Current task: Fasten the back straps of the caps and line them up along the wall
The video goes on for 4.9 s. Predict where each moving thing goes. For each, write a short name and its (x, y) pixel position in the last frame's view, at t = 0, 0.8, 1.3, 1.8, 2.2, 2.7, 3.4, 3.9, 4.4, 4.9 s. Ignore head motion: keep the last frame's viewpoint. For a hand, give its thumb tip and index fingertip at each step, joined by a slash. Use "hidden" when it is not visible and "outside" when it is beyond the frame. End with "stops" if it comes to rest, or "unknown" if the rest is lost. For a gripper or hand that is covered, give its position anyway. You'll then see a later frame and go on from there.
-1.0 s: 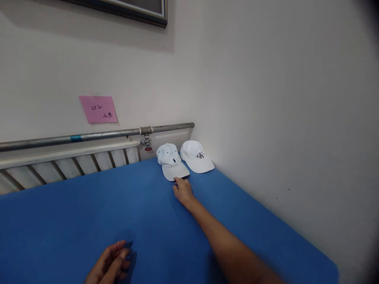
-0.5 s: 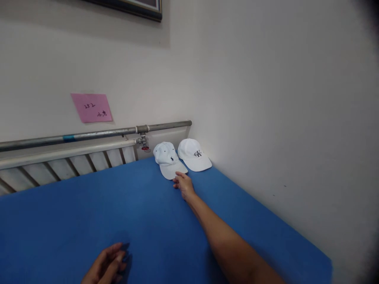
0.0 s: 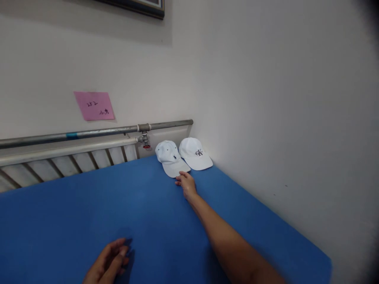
gray cap with Always lettering: hidden outside (17, 218) (145, 242) (139, 258) (109, 274) outside outside outside outside
left hand: (125, 246)/(125, 240) outside (15, 269)/(21, 271) (74, 233)/(79, 222) outside/(147, 279) (76, 271)/(86, 261) (115, 267)/(121, 262) (132, 258)/(131, 255) (120, 266)/(125, 257) (126, 262)/(126, 258)
right hand: (180, 176)/(179, 171) (149, 211)/(146, 213) (152, 216)/(149, 212) unknown

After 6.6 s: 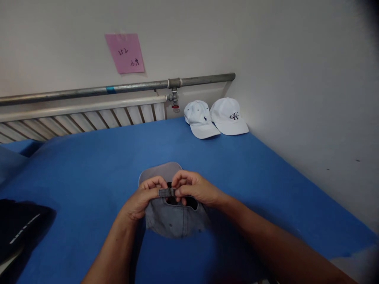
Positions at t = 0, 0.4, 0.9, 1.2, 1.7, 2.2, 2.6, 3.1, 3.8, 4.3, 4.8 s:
left hand: (168, 189)/(165, 190) (170, 190)/(166, 191) (173, 191)/(168, 192) (172, 194)/(169, 195) (168, 199)/(170, 196) (171, 192)/(170, 192) (171, 197)/(170, 196) (171, 197)/(171, 196) (172, 197)/(171, 200) (169, 200)/(171, 199) (173, 193)/(171, 185)
right hand: (177, 193)/(175, 186) (174, 193)/(174, 188) (173, 195)/(172, 192) (178, 188)/(177, 185) (179, 188)/(179, 186) (178, 189)/(181, 192) (178, 193)/(181, 195) (178, 195)/(181, 197) (178, 195)/(181, 200) (178, 194)/(181, 199) (177, 185)/(182, 188)

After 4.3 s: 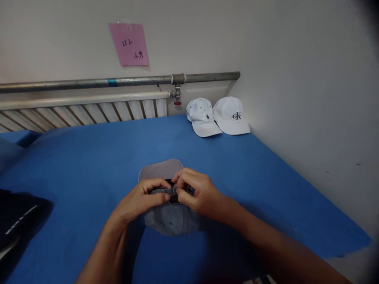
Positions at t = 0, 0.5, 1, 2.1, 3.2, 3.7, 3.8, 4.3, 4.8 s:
left hand: (170, 196)/(172, 195) (174, 188)/(172, 181) (175, 189)/(176, 179) (177, 192)/(177, 182) (170, 186)/(167, 190) (163, 189)/(158, 194) (164, 190)/(162, 191) (167, 199)/(169, 194) (174, 196)/(175, 199)
right hand: (180, 190)/(182, 195) (179, 181)/(184, 184) (181, 181)/(186, 185) (177, 182)/(182, 182) (175, 197)/(169, 189) (180, 196)/(175, 187) (180, 196)/(174, 188) (188, 194)/(179, 187) (187, 190)/(183, 191)

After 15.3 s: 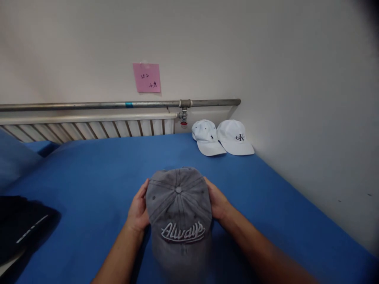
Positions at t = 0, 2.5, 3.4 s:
gray cap with Always lettering: (180, 221) (172, 182) (185, 131)
left hand: (152, 182)/(157, 180) (159, 207)/(164, 198) (180, 141)/(182, 140)
right hand: (194, 174)/(188, 180) (227, 176)/(225, 173) (225, 176)/(222, 174)

